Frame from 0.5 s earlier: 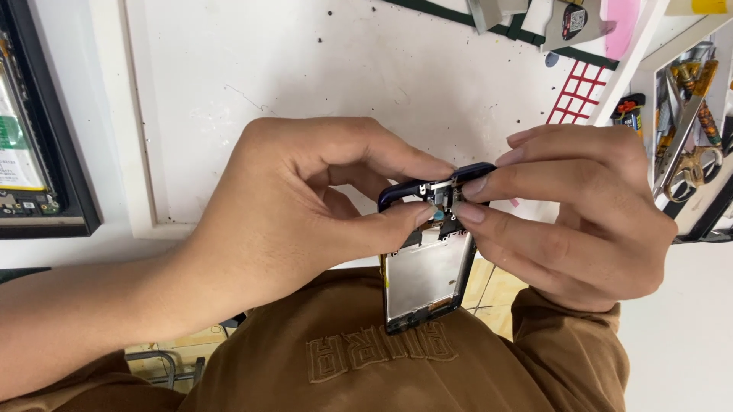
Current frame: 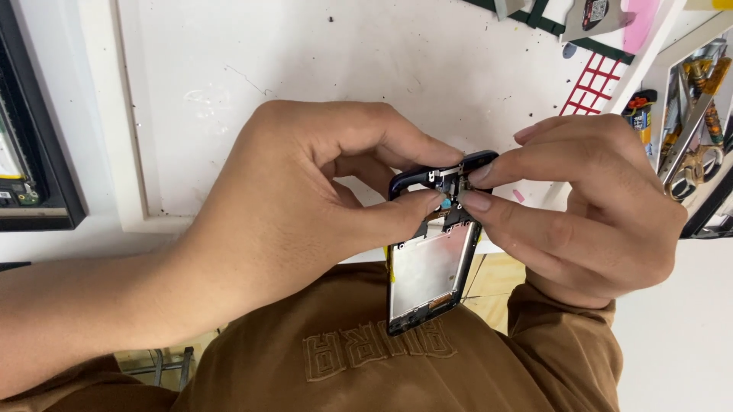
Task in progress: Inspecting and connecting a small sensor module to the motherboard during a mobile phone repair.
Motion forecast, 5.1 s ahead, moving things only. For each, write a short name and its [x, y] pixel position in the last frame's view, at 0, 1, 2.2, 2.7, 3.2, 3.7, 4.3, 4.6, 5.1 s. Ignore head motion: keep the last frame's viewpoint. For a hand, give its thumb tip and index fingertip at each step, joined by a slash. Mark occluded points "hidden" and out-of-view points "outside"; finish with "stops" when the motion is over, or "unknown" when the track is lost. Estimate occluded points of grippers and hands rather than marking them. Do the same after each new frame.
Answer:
black phone frame with metal plate: [435, 243] [427, 237] [414, 229] [416, 227] [446, 230] [475, 222] [467, 217] [481, 225] [483, 246]
left hand: [438, 199]/[463, 170] [434, 195]/[458, 169] [411, 190]/[437, 165] [423, 192]/[442, 165] [454, 178]/[472, 149] [468, 157]/[479, 121] [462, 158]/[477, 119] [472, 166]/[485, 125] [474, 175]/[486, 128]
right hand: [477, 193]/[477, 204] [471, 188]/[470, 200] [461, 187]/[465, 190] [463, 187]/[461, 195] [492, 175]/[476, 186] [506, 158]/[527, 167] [508, 144]/[525, 175] [521, 170]/[529, 183] [525, 172]/[532, 191]

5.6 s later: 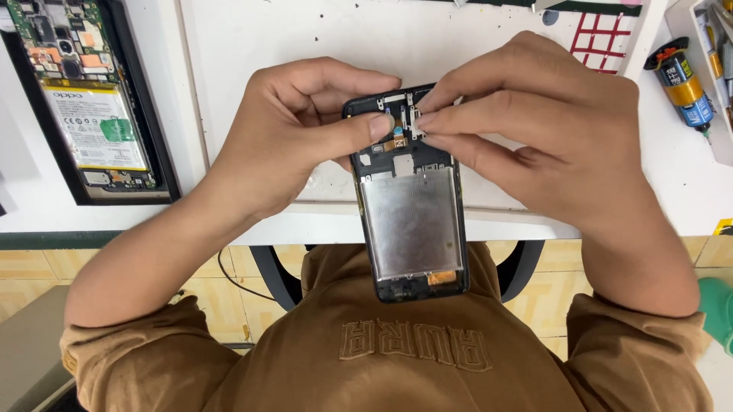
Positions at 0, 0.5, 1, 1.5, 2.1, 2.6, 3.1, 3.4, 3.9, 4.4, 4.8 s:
black phone frame with metal plate: [407, 192] [416, 193] [405, 182] [388, 175] [383, 194] [384, 180] [383, 179] [378, 180] [379, 187] [374, 182] [372, 181]
left hand: [387, 125]/[392, 87] [388, 132]/[390, 84] [388, 136]/[391, 95] [383, 131]/[386, 95] [366, 127]/[376, 94] [372, 122]/[374, 94] [368, 125]/[370, 93] [364, 128]/[371, 96] [360, 132]/[362, 101] stops
right hand: [424, 116]/[427, 122] [446, 141]/[462, 96] [423, 129]/[436, 125] [410, 121]/[415, 129] [410, 115]/[417, 125] [416, 119]/[417, 127] [419, 125]/[430, 128] [416, 128]/[427, 130] [423, 134]/[442, 137] [420, 132]/[431, 139] [418, 136]/[427, 141]

